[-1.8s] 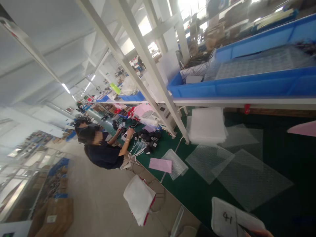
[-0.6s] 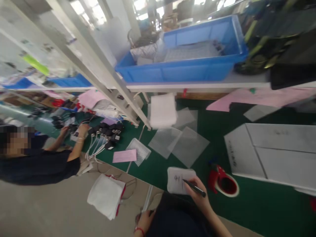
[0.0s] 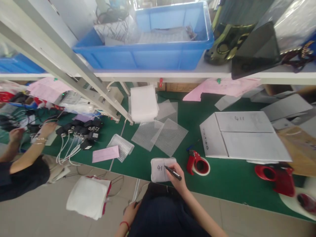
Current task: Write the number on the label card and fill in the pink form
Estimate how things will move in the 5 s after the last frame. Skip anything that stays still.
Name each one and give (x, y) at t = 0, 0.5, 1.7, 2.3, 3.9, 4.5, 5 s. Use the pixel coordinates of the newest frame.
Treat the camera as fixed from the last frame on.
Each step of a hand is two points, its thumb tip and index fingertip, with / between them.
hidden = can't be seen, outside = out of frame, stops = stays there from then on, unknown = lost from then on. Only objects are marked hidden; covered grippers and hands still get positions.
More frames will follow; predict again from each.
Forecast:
black marker: (173, 173) (174, 175) (163, 176) (158, 184) hidden (174, 150) (174, 150)
blue ballpoint pen: (193, 144) (193, 144) (193, 144) (193, 144) (154, 142) (105, 146) (115, 141)
left hand: (142, 205)/(140, 208) (142, 203)/(140, 208) (155, 186)/(157, 189) (159, 194)/(162, 201) (135, 160)/(139, 162) (111, 165)/(111, 178) (114, 163)/(117, 156)
right hand: (167, 169)/(169, 171) (166, 171)/(170, 174) (160, 176)/(160, 176) (152, 187)/(154, 189) (159, 144)/(161, 146) (115, 148)/(120, 152) (122, 144)/(124, 145)

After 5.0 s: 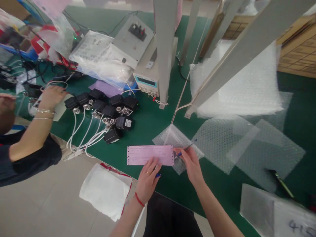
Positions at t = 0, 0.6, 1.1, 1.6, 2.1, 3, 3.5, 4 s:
blue ballpoint pen: (185, 149) (209, 156) (207, 150) (207, 150) (208, 150) (224, 159) (236, 170) (252, 197)
pink paper form: (151, 155) (169, 153) stops
left hand: (156, 172)/(162, 164) (184, 163)/(188, 155) (182, 163)/(187, 155) (181, 163)/(187, 155) (182, 163)/(187, 155) (182, 162)/(187, 155) (192, 173)/(195, 174) unknown
right hand: (181, 149)/(179, 149) (191, 150)/(191, 151) (190, 147)/(190, 149) (190, 148)/(190, 150) (191, 147)/(191, 150) (199, 156)/(199, 155) (206, 169)/(201, 169) (214, 173)/(207, 179)

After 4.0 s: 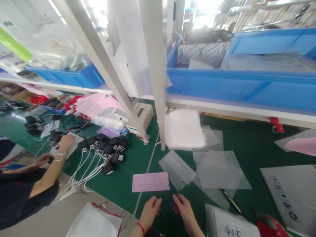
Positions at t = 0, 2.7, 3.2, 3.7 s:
blue ballpoint pen: (176, 197) (167, 176) stops
pink paper form: (151, 182) (86, 148) (82, 151) (73, 153)
right hand: (174, 192)/(175, 200) (94, 145)/(102, 149) (86, 149)/(95, 151) (79, 151)/(88, 151)

